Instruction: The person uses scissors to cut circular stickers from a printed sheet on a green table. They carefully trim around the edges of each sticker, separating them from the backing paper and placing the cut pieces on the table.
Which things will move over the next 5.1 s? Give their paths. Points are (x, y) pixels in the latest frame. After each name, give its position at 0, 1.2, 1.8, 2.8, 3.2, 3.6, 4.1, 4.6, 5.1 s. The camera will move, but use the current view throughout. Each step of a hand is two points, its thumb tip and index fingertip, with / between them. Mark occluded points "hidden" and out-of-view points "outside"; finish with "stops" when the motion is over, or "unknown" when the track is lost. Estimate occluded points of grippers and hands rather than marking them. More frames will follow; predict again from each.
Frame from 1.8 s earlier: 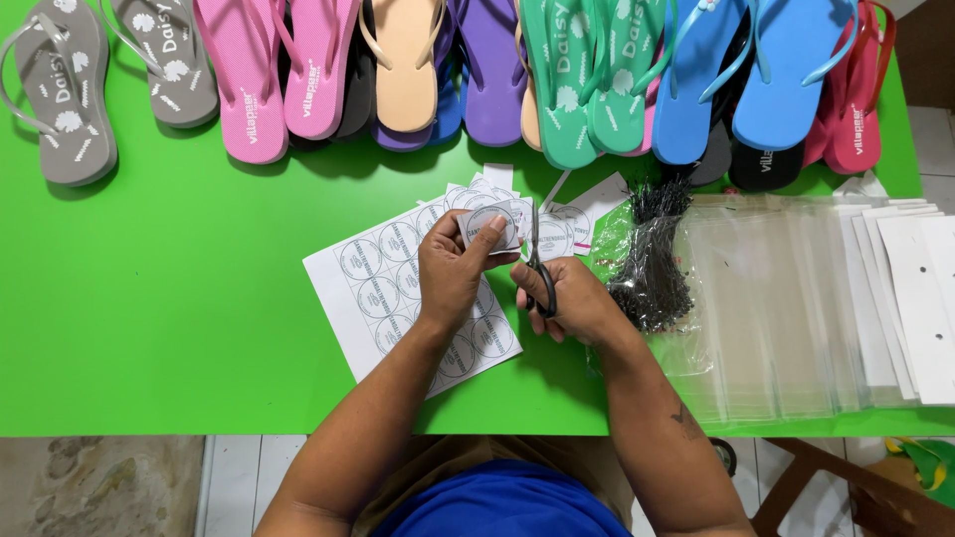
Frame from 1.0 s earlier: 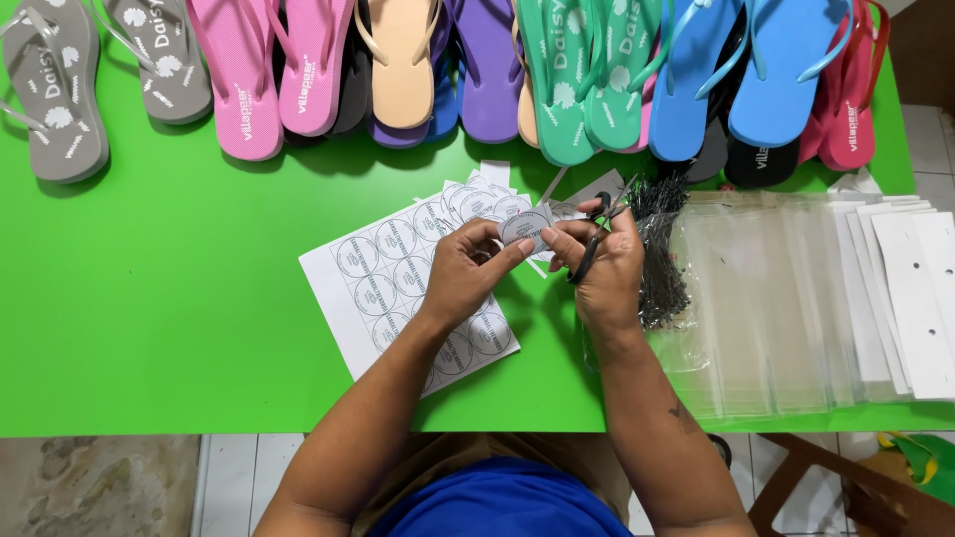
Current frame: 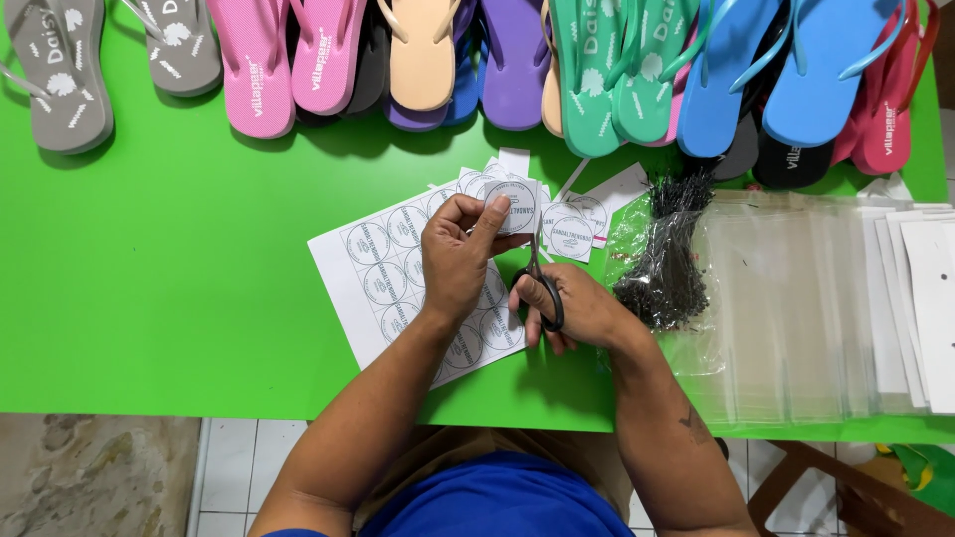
left hand: (501, 200)/(494, 218) (504, 200)/(497, 220) (498, 202)/(493, 221) (508, 202)/(501, 219) (515, 205)/(508, 223) (514, 204)/(506, 223) (513, 204)/(505, 220) (515, 203)/(509, 217) (521, 208)/(513, 219)

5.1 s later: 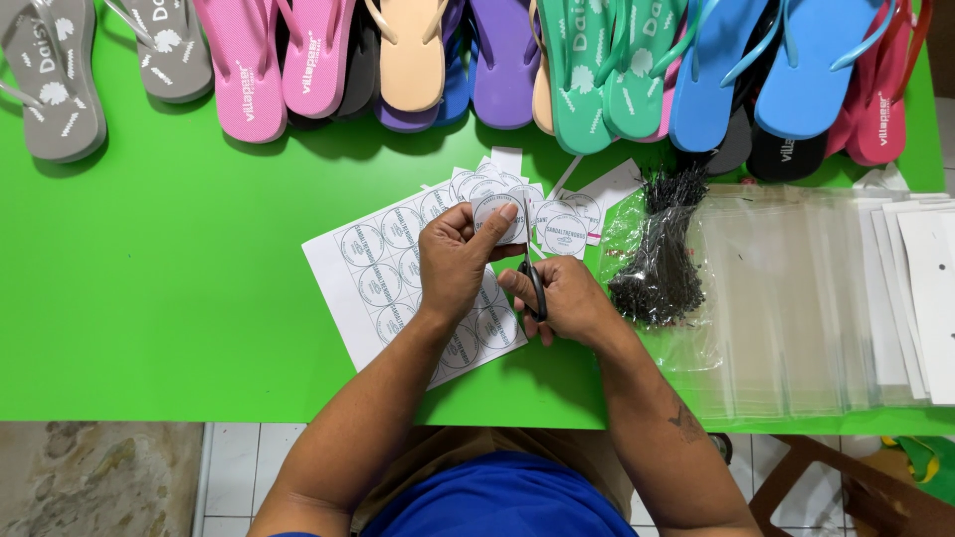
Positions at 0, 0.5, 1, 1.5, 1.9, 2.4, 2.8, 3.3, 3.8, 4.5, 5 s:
black-handled scissors: (531, 268) (532, 269) (536, 267) (536, 266) (536, 266) (580, 240) (596, 229) (574, 240) (574, 236) (569, 232) (607, 222)
printed sheet of round stickers: (413, 286) (413, 286) (413, 286) (413, 286) (413, 286) (413, 286) (413, 286) (381, 280) (379, 284) (459, 218) (482, 242)
left hand: (512, 206)/(505, 218) (513, 206)/(506, 217) (520, 210)/(512, 221) (521, 209)/(513, 220) (521, 210)/(514, 221) (505, 206)/(503, 216) (445, 178)/(436, 158) (367, 180)/(340, 166) (383, 218)/(342, 206) (364, 141)/(363, 138) (452, 226)/(436, 209)
right hand: (494, 270)/(518, 310) (494, 270)/(519, 310) (500, 263)/(520, 305) (499, 265)/(521, 305) (500, 266)/(522, 305) (561, 217)/(539, 260) (581, 214)/(556, 218) (538, 245)/(532, 213) (537, 248)/(536, 212) (526, 241)/(564, 209) (557, 209)/(600, 195)

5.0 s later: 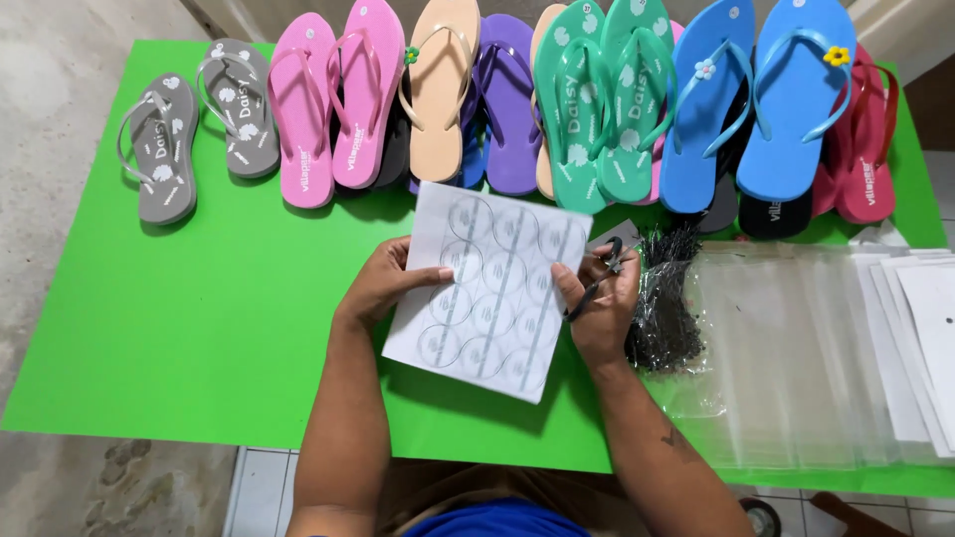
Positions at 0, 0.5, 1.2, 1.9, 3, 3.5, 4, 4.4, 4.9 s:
black-handled scissors: (598, 274) (622, 271) (641, 260) (617, 267) (600, 281) (636, 213) (571, 384) (557, 398) (548, 401)
printed sheet of round stickers: (486, 291) (501, 251) (521, 198) (512, 195) (535, 176) (486, 256) (511, 224) (503, 248) (494, 269)
left hand: (460, 277)/(447, 262) (348, 223)/(431, 221) (386, 224)/(411, 212) (537, 252)/(536, 265) (537, 252)/(524, 261) (464, 310)/(459, 300) (514, 273)/(508, 272) (529, 307)/(502, 303) (520, 338)/(495, 320)
right hand: (553, 262)/(592, 251) (583, 248)/(627, 250) (603, 242)/(648, 250) (567, 248)/(619, 243) (553, 261)/(595, 260) (580, 224)/(618, 187) (551, 381)/(537, 392) (529, 398)/(533, 420) (512, 395)/(523, 438)

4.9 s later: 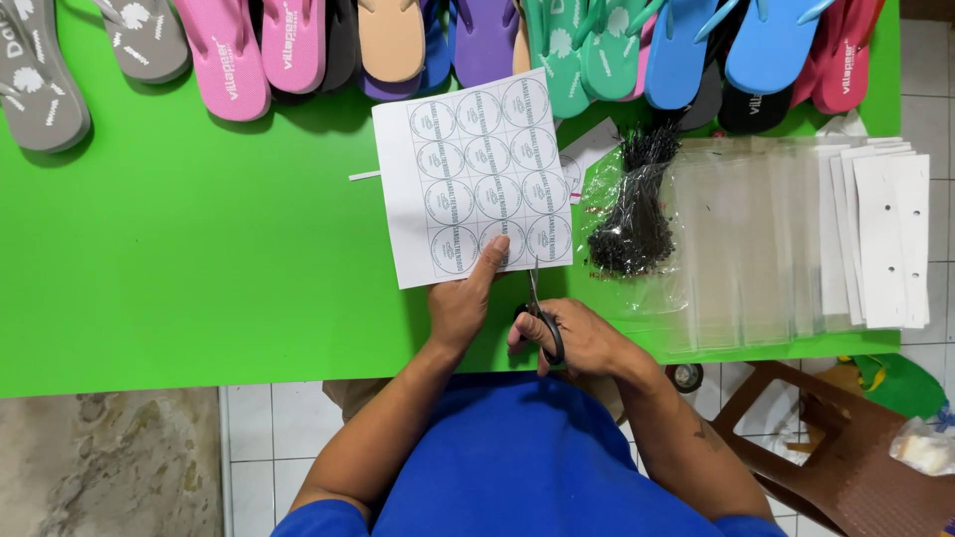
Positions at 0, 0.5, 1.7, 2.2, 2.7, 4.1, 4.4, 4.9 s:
printed sheet of round stickers: (473, 180) (476, 185) (481, 184) (482, 179) (485, 181) (482, 239) stops
left hand: (507, 254)/(477, 235) (507, 266)/(477, 247) (524, 253)/(494, 240) (525, 247)/(495, 240) (532, 253)/(500, 246) (518, 296)/(494, 297) (515, 300)/(491, 299) (515, 308)/(491, 310)
right hand: (506, 312)/(515, 348) (500, 309)/(511, 344) (505, 310)/(523, 352) (506, 306)/(527, 350) (507, 309)/(528, 353) (502, 330)/(520, 373) stops

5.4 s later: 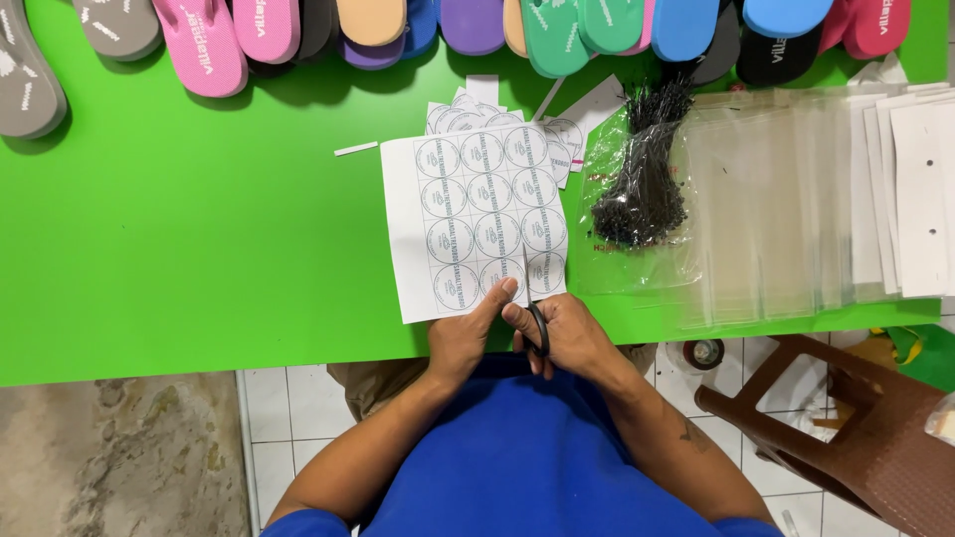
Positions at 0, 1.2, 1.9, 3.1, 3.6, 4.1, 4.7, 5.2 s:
black-handled scissors: (533, 309) (534, 308) (537, 302) (536, 290) (536, 289) (542, 286) (544, 282) (554, 303)
printed sheet of round stickers: (476, 222) (479, 231) (480, 238) (479, 244) (478, 243) (490, 250) (525, 204) (507, 233)
left hand: (516, 285)/(491, 287) (498, 314)/(518, 283) (491, 312)/(512, 280) (501, 314)/(526, 280) (497, 311)/(523, 278) (508, 314)/(528, 275) (380, 295)/(414, 265) (484, 228)/(472, 207)
right hand: (498, 305)/(516, 352) (501, 303)/(522, 349) (503, 294)/(519, 343) (504, 284)/(514, 333) (504, 280)/(516, 330) (506, 281)/(520, 329) (505, 292)/(534, 314) (510, 320)/(541, 334)

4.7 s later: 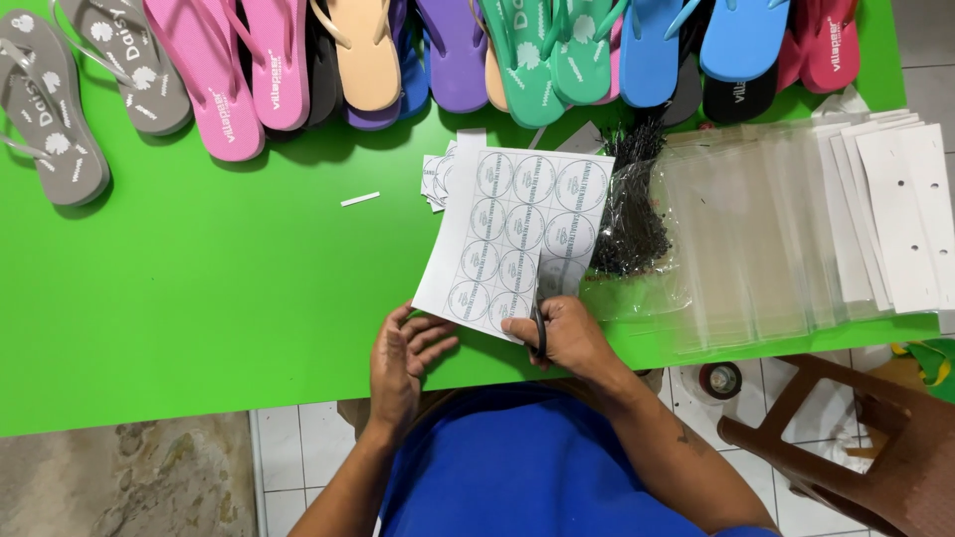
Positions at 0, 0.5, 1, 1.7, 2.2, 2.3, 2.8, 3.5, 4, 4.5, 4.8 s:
black-handled scissors: (537, 313) (546, 332) (554, 341) (549, 329) (551, 327) (551, 326) (549, 313) (544, 312) (541, 315) (546, 318) (548, 320)
printed sheet of round stickers: (515, 242) (498, 269) (474, 271) (477, 288) (489, 284) (489, 283) (491, 273) (488, 276) (486, 284) (494, 283) (494, 293)
left hand: (384, 332)/(416, 303) (475, 265)/(464, 247) (454, 258)/(444, 254) (463, 276)/(451, 283) (477, 269)/(465, 270) (479, 268)/(467, 269) (482, 260)/(468, 262) (483, 278)/(468, 266) (479, 283)/(465, 267) (497, 286)/(478, 278) (497, 293)/(476, 283)
right hand: (501, 324)/(530, 344) (506, 350)/(536, 363) (525, 348)/(536, 355) (511, 330)/(538, 354) (513, 324)/(547, 353) (513, 323)/(548, 352) (514, 315)/(550, 346) (512, 315)/(548, 343) (513, 319)/(546, 345) (517, 323)/(549, 351) (516, 326)/(549, 352)

